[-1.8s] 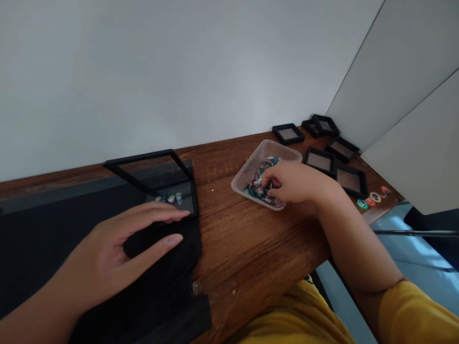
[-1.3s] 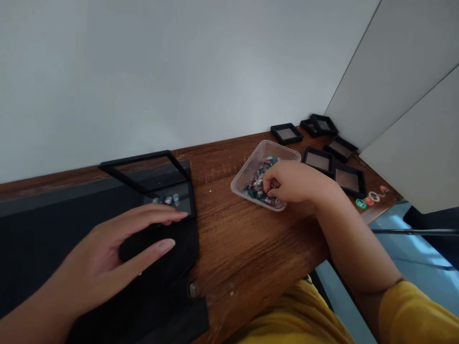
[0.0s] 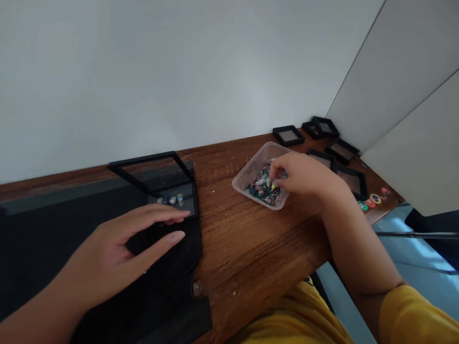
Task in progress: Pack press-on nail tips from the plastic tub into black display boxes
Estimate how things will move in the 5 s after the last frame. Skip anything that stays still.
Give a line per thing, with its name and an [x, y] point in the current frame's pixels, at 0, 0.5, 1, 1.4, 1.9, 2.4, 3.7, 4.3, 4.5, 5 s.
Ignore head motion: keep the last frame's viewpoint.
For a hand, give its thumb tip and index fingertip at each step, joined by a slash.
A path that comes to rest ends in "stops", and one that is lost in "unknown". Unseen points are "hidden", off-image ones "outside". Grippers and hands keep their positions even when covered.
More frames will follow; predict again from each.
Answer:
nail tip with neon green flower: hidden hidden hidden hidden hidden hidden hidden hidden [214, 222] [186, 261]
left hand: [176, 233]/[183, 216] [177, 232]/[183, 216] [177, 232]/[184, 216] [179, 232]/[186, 215] [179, 231]/[188, 217] [182, 231]/[191, 217] [183, 231]/[190, 219] [205, 234]/[214, 225] [196, 231]/[202, 215] [203, 259]/[201, 238]
right hand: [279, 182]/[272, 180] [276, 190]/[276, 189] [276, 189]/[272, 189] [277, 187]/[272, 190] [272, 177]/[271, 181] [275, 177]/[272, 179] [270, 182]/[270, 185] [240, 175]/[245, 178] [207, 217]/[223, 216] [160, 267]/[193, 256]

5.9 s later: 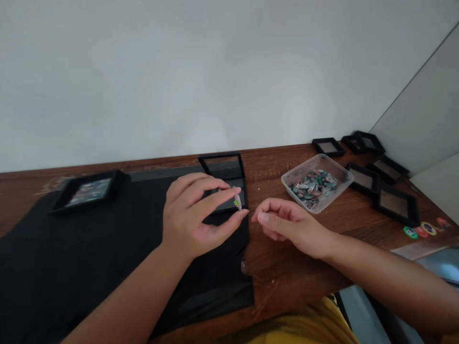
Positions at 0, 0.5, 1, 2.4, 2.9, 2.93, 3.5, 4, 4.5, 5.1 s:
nail tip with neon green flower: [237, 202] [251, 220] [253, 221] [252, 224] [252, 223] [253, 224] [253, 225] [252, 226] [253, 223] [232, 194]
left hand: [240, 201]/[242, 191] [253, 218]/[255, 212] [258, 224]/[257, 213] [257, 230]/[256, 214] [257, 230]/[256, 214] [257, 230]/[256, 214] [258, 230]/[256, 215] [258, 231]/[256, 215] [258, 227]/[257, 214] [235, 198]/[237, 187]
right hand: [255, 218]/[257, 225] [249, 227]/[253, 227] [246, 230]/[255, 234] [253, 236]/[254, 231] [254, 233]/[255, 230] [253, 233]/[254, 230] [254, 236]/[257, 233] [252, 234]/[258, 234] [253, 232]/[259, 231] [247, 248]/[246, 241]

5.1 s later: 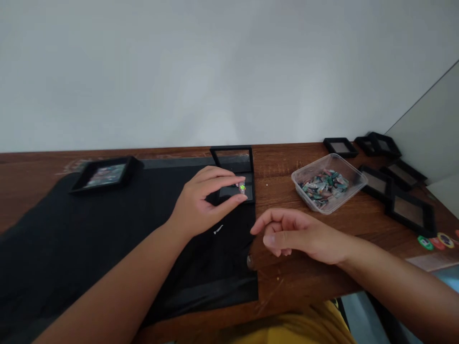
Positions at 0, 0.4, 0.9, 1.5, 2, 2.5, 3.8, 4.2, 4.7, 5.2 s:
left hand: [244, 192]/[246, 181] [247, 188]/[251, 180] [247, 189]/[249, 180] [245, 186]/[247, 171] [224, 168]/[213, 149] [220, 169]/[214, 153] [266, 212]/[268, 209] [268, 213]/[271, 209] [271, 217]/[273, 209] [274, 228]/[272, 210]
right hand: [257, 243]/[255, 236] [252, 255]/[254, 246] [244, 274]/[249, 261] [319, 174]/[319, 166] [309, 189]/[306, 184] [313, 189]/[311, 193] [276, 208]/[274, 212] stops

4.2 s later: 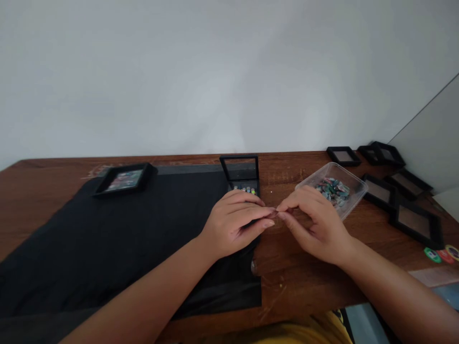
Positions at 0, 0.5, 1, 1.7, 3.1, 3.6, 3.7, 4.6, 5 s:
mauve nail tip with silver star: [273, 214] [274, 216] [271, 219] [270, 214] [269, 217] [268, 219] [267, 219] [258, 214] [258, 212]
left hand: [272, 219]/[275, 215] [275, 223]/[277, 215] [278, 233]/[276, 217] [269, 220]/[273, 205] [277, 226]/[278, 211] [279, 238]/[278, 209] [279, 237]/[277, 208] [262, 225]/[277, 203] [269, 228]/[278, 200]
right hand: [281, 212]/[278, 217] [281, 213]/[278, 218] [281, 212]/[277, 218] [277, 216]/[273, 212] [274, 217]/[275, 212] [275, 217]/[274, 214] [278, 216]/[271, 217] [276, 238]/[265, 222] [280, 243]/[264, 217]

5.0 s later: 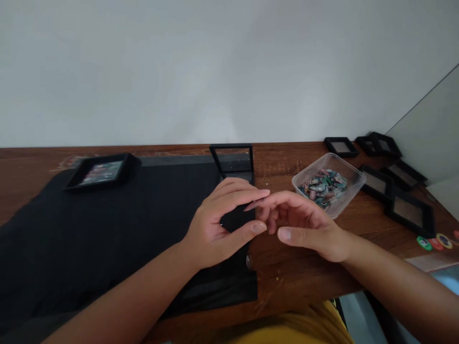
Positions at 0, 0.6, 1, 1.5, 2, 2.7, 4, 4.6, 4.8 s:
mauve nail tip with silver star: [253, 205] [254, 201] [258, 205] [256, 214] [257, 216] [256, 217] [258, 209] stops
left hand: [265, 223]/[274, 193] [249, 204]/[270, 194] [254, 205]/[267, 202] [258, 213]/[262, 214] [258, 215]/[266, 216] [257, 215]/[265, 216] [254, 203]/[259, 203] [252, 208]/[260, 205] [252, 212]/[259, 210]
right hand: [278, 239]/[259, 212] [268, 255]/[253, 208] [265, 243]/[250, 214] [266, 236]/[247, 222] [269, 231]/[253, 226] [269, 233]/[254, 226] [270, 240]/[256, 226] [269, 245]/[253, 219] [269, 272]/[254, 225]

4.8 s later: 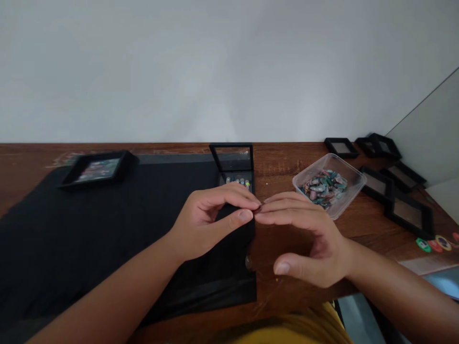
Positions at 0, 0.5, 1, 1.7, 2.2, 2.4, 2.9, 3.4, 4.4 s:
mauve nail tip with silver star: [257, 209] [258, 208] [256, 207] [256, 206] [257, 202] [249, 197] [234, 181] [225, 182] [230, 194]
left hand: [252, 212]/[259, 210] [251, 212]/[260, 211] [250, 210]/[258, 208] [251, 210]/[259, 203] [252, 204]/[258, 201] [250, 197]/[254, 194] [237, 177]/[244, 172] [223, 177]/[227, 179] [225, 189]/[227, 192]
right hand: [270, 274]/[255, 226] [265, 265]/[259, 243] [266, 260]/[254, 232] [269, 254]/[253, 235] [268, 249]/[252, 232] [267, 249]/[252, 233] [263, 248]/[252, 228] [264, 247]/[254, 229] [266, 244]/[254, 228]

